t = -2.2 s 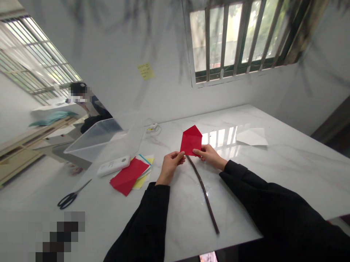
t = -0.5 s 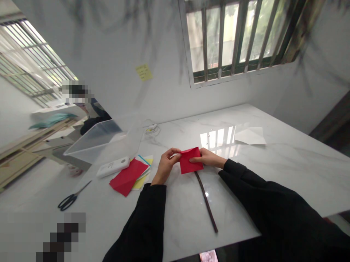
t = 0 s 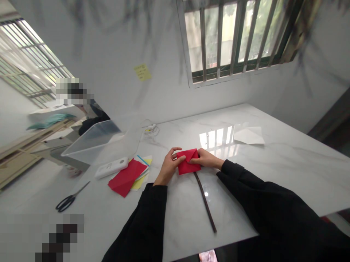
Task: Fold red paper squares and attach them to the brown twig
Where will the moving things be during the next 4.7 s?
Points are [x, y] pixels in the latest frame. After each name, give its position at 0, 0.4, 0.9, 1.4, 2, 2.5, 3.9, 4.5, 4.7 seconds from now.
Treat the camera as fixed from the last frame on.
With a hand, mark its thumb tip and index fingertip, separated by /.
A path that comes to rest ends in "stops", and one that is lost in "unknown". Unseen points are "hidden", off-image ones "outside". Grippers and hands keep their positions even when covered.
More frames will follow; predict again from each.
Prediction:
folded red paper square: [189, 162] [186, 159] [186, 160] [182, 159] [184, 161] [187, 157] stops
right hand: [188, 162]/[189, 162] [188, 162]/[190, 164] [189, 151]/[188, 155] [189, 151]/[191, 157] [190, 149]/[191, 155] [192, 146]/[193, 151] [188, 156]/[187, 157] [193, 146]/[194, 151] [193, 145]/[196, 151]

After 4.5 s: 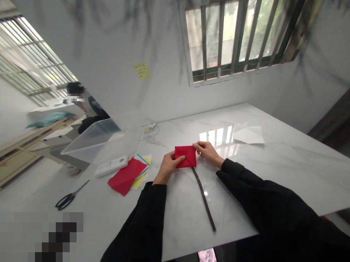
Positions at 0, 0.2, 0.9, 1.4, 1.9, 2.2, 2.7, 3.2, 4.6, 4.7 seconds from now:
folded red paper square: [185, 156] [186, 157] [179, 151] [177, 151] [179, 152] [181, 153] [184, 157] [186, 159] stops
small metal thumbtack: hidden hidden hidden hidden hidden [207, 142] [202, 144] [201, 145] [191, 158] [191, 159]
left hand: [186, 156]/[185, 152] [186, 156]/[186, 152] [179, 151]/[177, 148] [177, 151]/[175, 148] [179, 151]/[177, 149] [181, 153]/[179, 150] [185, 158]/[182, 153] [186, 159]/[184, 154] [188, 159]/[189, 156] [188, 159]/[189, 157]
right hand: [193, 145]/[194, 151] [193, 144]/[196, 150] [189, 155]/[192, 160] [189, 156]/[192, 157] [206, 142]/[207, 142] [207, 143]/[207, 142] [204, 144]/[203, 146] [201, 145]/[201, 146] [191, 159]/[192, 160] [191, 159]/[192, 160]

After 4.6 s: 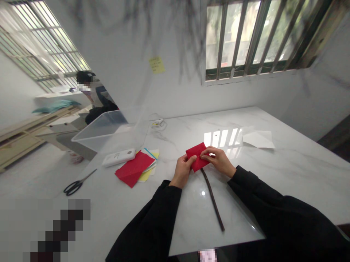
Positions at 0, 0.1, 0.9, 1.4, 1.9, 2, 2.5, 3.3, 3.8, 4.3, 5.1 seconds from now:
folded red paper square: [197, 156] [198, 157] [197, 157] [199, 156] [200, 157] [201, 157] [202, 157] [213, 148] [208, 153] stops
brown twig: [211, 192] [211, 192] [211, 192] [211, 192] [211, 192] [211, 192] [211, 192] [187, 172] [184, 180] stops
left hand: [198, 156]/[198, 154] [198, 156]/[198, 154] [200, 157]/[198, 154] [200, 156]/[199, 152] [201, 156]/[200, 152] [201, 156]/[200, 152] [202, 156]/[201, 153] [198, 152]/[195, 147] [199, 156]/[200, 151] [201, 159]/[202, 154] [201, 160]/[202, 155]
right hand: [201, 156]/[201, 157] [201, 156]/[201, 157] [200, 157]/[200, 158] [201, 156]/[202, 156] [202, 156]/[202, 141] [202, 156]/[202, 144] [202, 157]/[201, 151] [214, 150]/[209, 147] [207, 153]/[206, 152] stops

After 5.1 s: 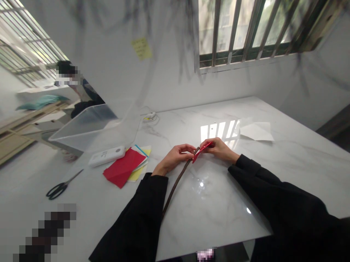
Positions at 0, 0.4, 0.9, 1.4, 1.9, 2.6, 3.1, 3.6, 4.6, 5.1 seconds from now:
folded red paper square: [201, 150] [202, 150] [201, 150] [204, 143] [202, 134] [192, 127] [196, 132] stops
brown twig: [176, 182] [177, 181] [176, 184] [178, 179] [180, 172] [185, 167] [183, 172] stops
small metal thumbtack: hidden hidden hidden hidden [202, 134] [192, 127] [197, 132] stops
left hand: [195, 157]/[196, 151] [195, 157]/[197, 151] [195, 157]/[198, 150] [194, 156]/[197, 148] [192, 154]/[193, 149] [188, 148]/[188, 143] [191, 152]/[190, 147] stops
right hand: [200, 152]/[200, 150] [201, 152]/[201, 150] [201, 151]/[199, 147] [204, 144]/[203, 138] [208, 136]/[208, 129] [205, 137]/[205, 141] [209, 141]/[210, 126] [214, 141]/[209, 136] [211, 143]/[209, 147] [210, 145]/[208, 149]

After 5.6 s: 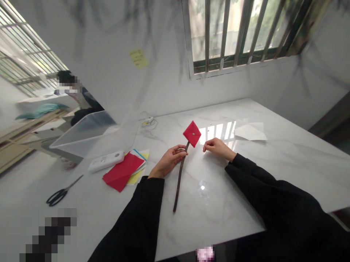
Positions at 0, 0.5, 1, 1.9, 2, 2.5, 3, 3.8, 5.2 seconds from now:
right hand: [207, 147]/[204, 150] [206, 149]/[201, 147] [208, 146]/[203, 140] [205, 148]/[203, 152] [205, 147]/[204, 149] [212, 142]/[209, 127] [212, 144]/[209, 147] [209, 146]/[204, 143] [208, 146]/[205, 150]

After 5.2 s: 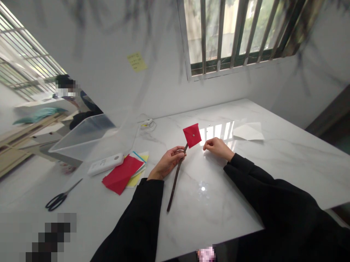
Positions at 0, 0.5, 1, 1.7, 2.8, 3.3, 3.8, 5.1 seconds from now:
folded red paper square: [192, 135] [172, 129] [170, 142] [173, 144] [179, 145] [184, 144] [182, 150] [186, 147]
brown twig: [177, 173] [192, 161] [194, 174] [197, 181] [185, 194] [194, 181] stops
small metal thumbtack: [194, 135] [173, 129] [170, 142] [173, 143] [180, 144] hidden hidden hidden
left hand: [185, 154]/[185, 149] [183, 148]/[181, 145] [170, 145]/[169, 144] [173, 145]/[173, 143] [179, 147]/[178, 146] [174, 144]/[176, 144] [180, 146]/[174, 141] [182, 148]/[181, 143]
right hand: [207, 147]/[204, 151] [190, 160]/[192, 165] [190, 175]/[191, 179] [187, 147]/[187, 149] [185, 145]/[183, 143] [189, 142]/[189, 141] [184, 148]/[184, 146] [191, 141]/[192, 135]

